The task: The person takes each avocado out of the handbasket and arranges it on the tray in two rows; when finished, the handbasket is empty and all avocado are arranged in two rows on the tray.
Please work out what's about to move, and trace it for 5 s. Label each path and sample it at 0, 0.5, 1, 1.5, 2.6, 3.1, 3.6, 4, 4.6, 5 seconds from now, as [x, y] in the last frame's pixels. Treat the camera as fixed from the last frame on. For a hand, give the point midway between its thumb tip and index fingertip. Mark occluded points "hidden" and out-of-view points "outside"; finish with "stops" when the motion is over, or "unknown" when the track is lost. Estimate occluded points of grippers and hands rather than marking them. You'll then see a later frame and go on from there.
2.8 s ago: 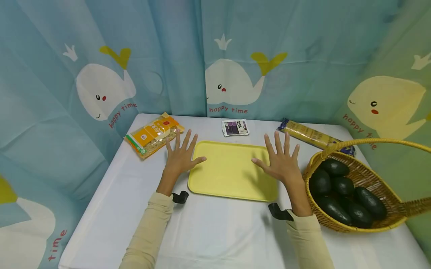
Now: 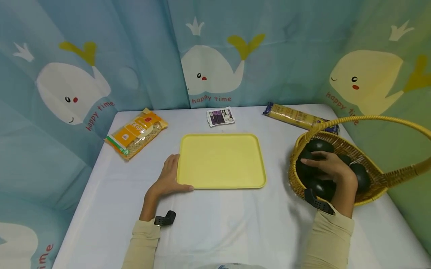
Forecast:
dark green avocado: [306, 164] [306, 164] [306, 164] [311, 160] [317, 163] [306, 166] [274, 168] [246, 159] [227, 154] [215, 151]
right hand: [316, 156] [315, 157] [314, 158] [320, 155] [331, 155] [318, 157] [285, 161] [256, 153] [236, 145] [224, 143]

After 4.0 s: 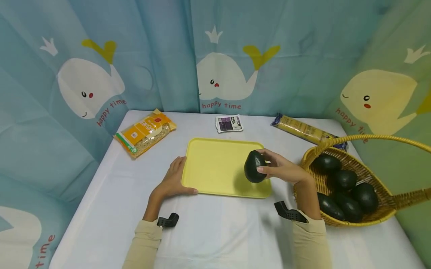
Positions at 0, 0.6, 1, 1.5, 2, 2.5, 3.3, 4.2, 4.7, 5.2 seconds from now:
dark green avocado: [255, 167] [235, 160] [223, 157] [213, 153] [205, 151] [199, 149] [195, 148] stops
right hand: [264, 162] [244, 152] [232, 149] [222, 144] [214, 142] [207, 140] [202, 138] [202, 138] stops

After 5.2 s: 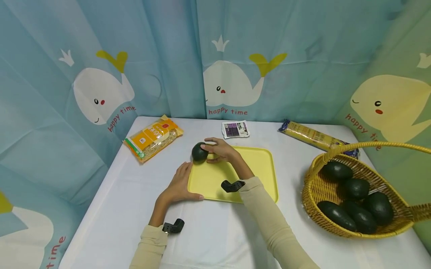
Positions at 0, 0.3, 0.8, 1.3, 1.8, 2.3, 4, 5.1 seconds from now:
right hand: [211, 143] [214, 143] [219, 141] [227, 139] [254, 148] [293, 171] unknown

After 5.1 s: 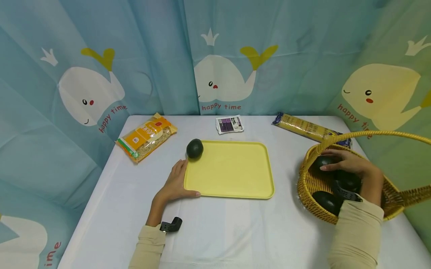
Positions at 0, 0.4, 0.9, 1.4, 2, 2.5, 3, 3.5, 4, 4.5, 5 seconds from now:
dark green avocado: [327, 164] [325, 166] [328, 161] [336, 158] [341, 156] [342, 161] [347, 161] [361, 162] [366, 162] [359, 164] [355, 167]
right hand: [328, 161] [327, 163] [328, 158] [340, 149] [348, 146] [347, 154] [355, 156] [370, 156] stops

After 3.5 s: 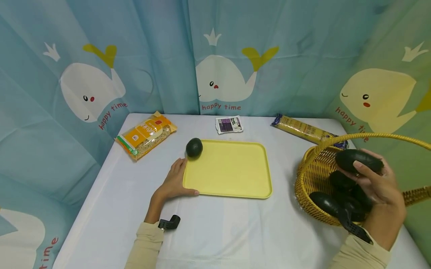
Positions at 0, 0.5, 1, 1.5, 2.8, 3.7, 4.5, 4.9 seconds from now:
dark green avocado: [358, 162] [363, 161] [357, 163] [352, 165] [296, 164] [252, 160] [235, 152] [223, 147]
right hand: [367, 157] [371, 157] [371, 156] [370, 158] [311, 158] [261, 154] [242, 145] [236, 144]

